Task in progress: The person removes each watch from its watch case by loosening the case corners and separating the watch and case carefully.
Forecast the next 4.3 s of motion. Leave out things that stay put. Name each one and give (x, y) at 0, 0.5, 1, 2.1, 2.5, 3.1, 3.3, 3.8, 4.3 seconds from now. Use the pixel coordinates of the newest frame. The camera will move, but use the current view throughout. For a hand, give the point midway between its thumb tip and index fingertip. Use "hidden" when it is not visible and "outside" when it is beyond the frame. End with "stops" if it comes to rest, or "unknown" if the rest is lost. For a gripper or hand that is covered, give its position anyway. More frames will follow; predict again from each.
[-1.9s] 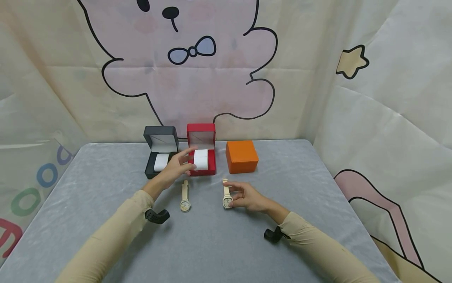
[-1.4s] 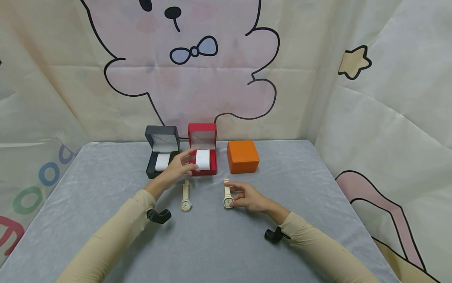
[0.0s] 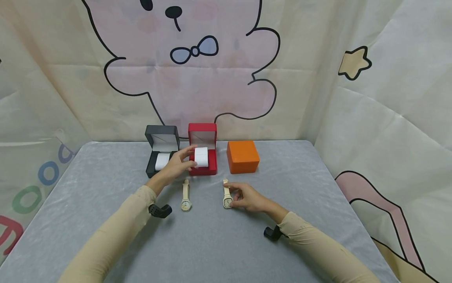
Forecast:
right hand: (229, 197) (229, 197) (229, 196) (230, 196) (229, 196) (230, 196) (229, 196) (229, 195) (235, 187)

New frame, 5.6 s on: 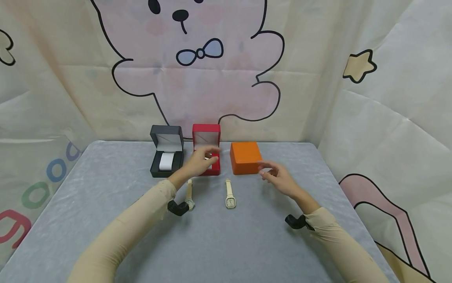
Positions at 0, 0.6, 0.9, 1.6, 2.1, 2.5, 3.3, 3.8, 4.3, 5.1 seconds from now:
left hand: (223, 155) (228, 154) (235, 152) (242, 152) (246, 153) (245, 154) (244, 155) (245, 154) (245, 153) (245, 150)

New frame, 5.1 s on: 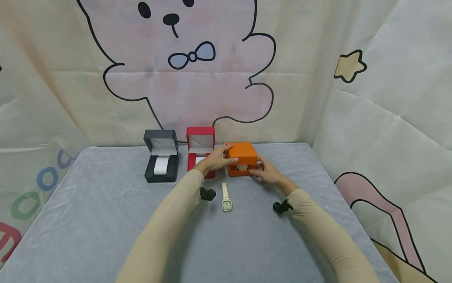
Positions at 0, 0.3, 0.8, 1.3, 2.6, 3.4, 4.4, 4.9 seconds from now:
left hand: (240, 152) (240, 150) (240, 147) (240, 143) (237, 139) (233, 135) (232, 141) (238, 151)

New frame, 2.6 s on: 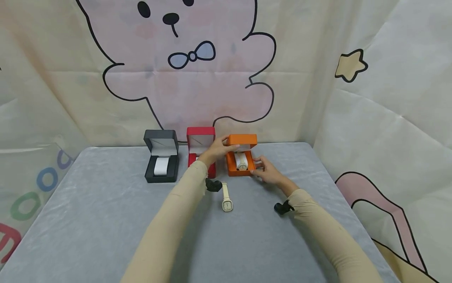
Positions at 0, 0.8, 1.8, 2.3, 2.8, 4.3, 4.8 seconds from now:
left hand: (237, 139) (233, 135) (233, 141) (238, 151) (242, 156) (242, 160) (242, 161)

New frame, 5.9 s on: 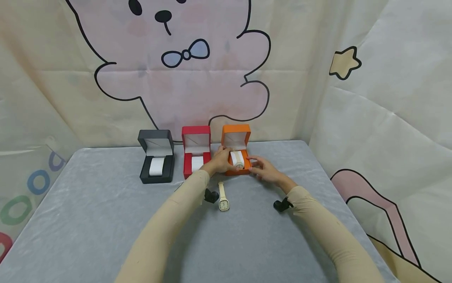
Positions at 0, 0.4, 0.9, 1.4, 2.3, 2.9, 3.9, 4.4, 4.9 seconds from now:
cream wristwatch: (239, 163) (240, 162) (240, 161) (239, 161) (241, 160) (240, 162) (236, 167) (235, 168) (236, 172)

